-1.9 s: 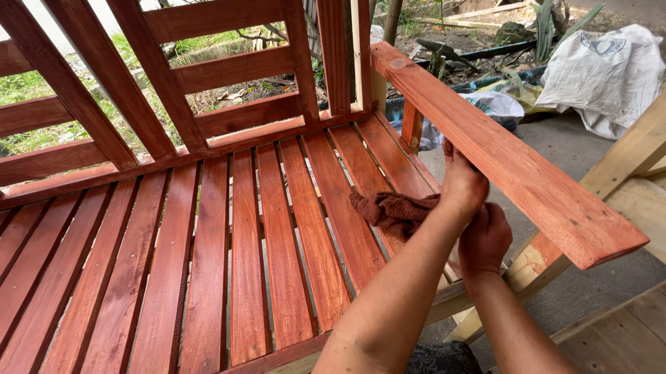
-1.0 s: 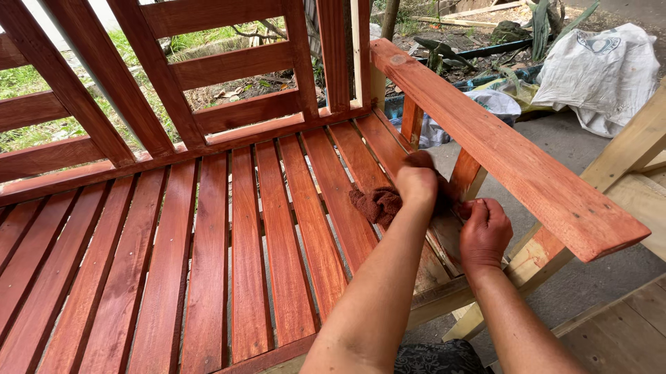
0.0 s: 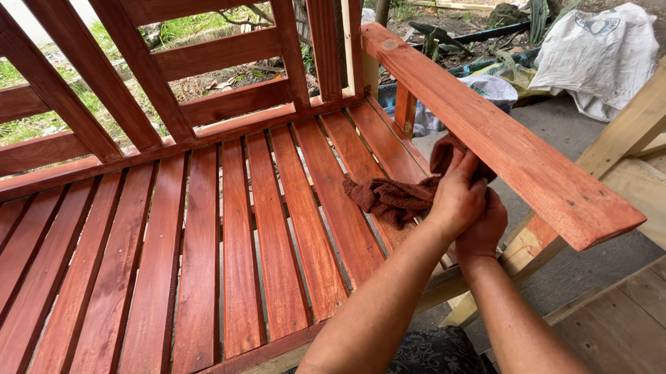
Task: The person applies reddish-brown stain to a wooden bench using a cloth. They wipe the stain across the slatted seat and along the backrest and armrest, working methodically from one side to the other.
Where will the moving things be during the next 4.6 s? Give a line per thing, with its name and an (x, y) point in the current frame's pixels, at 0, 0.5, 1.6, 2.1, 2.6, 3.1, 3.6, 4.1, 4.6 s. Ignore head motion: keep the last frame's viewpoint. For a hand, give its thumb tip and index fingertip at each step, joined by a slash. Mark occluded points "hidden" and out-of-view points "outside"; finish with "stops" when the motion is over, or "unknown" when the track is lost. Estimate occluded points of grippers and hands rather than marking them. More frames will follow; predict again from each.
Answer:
reddish-brown staining cloth: (408, 196) (404, 193) (386, 196) (397, 199) (400, 198) (404, 191) (427, 224) (429, 228) (426, 223)
left hand: (477, 184)/(480, 144) (473, 178)/(446, 164) (448, 189)/(450, 180) (450, 198)/(443, 189) (459, 217)/(457, 201) (444, 202)/(436, 182) (464, 260)/(475, 251) (456, 269)/(477, 258) (459, 266)/(476, 246)
right hand: (474, 189)/(466, 188) (479, 189)/(470, 192) (485, 186)/(471, 190) (496, 189)/(477, 192) (494, 184)/(480, 184) (482, 192)/(468, 182) (503, 221)/(480, 189) (525, 212)/(483, 186) (516, 209)/(474, 188)

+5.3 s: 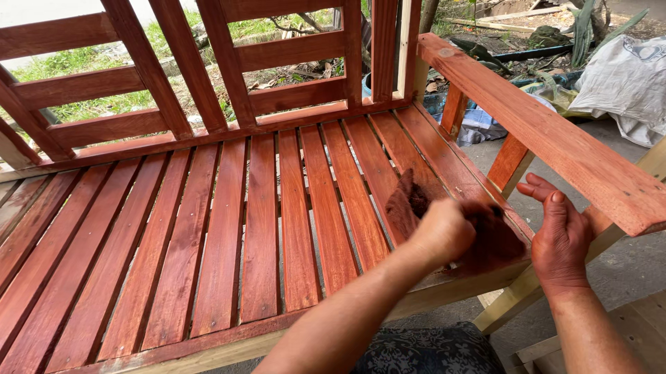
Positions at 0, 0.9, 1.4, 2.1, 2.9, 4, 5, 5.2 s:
reddish-brown staining cloth: (463, 220) (399, 174) (455, 232) (453, 203) (455, 226) (471, 242) (456, 206) (467, 229)
left hand: (479, 220)/(495, 212) (411, 183)/(413, 168) (471, 248)/(482, 216) (454, 205)/(463, 199) (464, 237)/(487, 223) (468, 273)/(485, 258) (451, 222)/(467, 216) (454, 256)/(480, 244)
right hand: (557, 192)/(523, 189) (506, 209)/(506, 201) (506, 210)/(505, 202) (503, 213)/(501, 208) (514, 211)/(509, 201) (526, 214)/(525, 189) (523, 216)/(521, 187) (523, 215)/(519, 188)

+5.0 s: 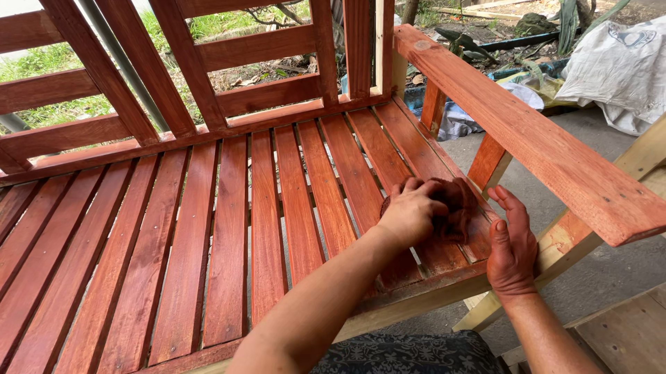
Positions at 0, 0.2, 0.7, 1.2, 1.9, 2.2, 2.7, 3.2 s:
reddish-brown staining cloth: (437, 206) (448, 230) (426, 201) (426, 209) (433, 212) (430, 209) (429, 214) (420, 220)
left hand: (432, 223)/(449, 217) (435, 260)/(461, 246) (445, 230)/(459, 223) (463, 262)/(469, 241) (470, 272)/(481, 263) (468, 265)/(477, 253) (462, 271)/(473, 262) (435, 273)/(449, 263)
right hand: (502, 219)/(501, 186) (501, 218)/(499, 188) (500, 218)/(503, 189) (496, 216)/(501, 189) (496, 217)/(499, 193) (497, 216)/(499, 193) (491, 212)/(494, 192) (485, 211)/(491, 194)

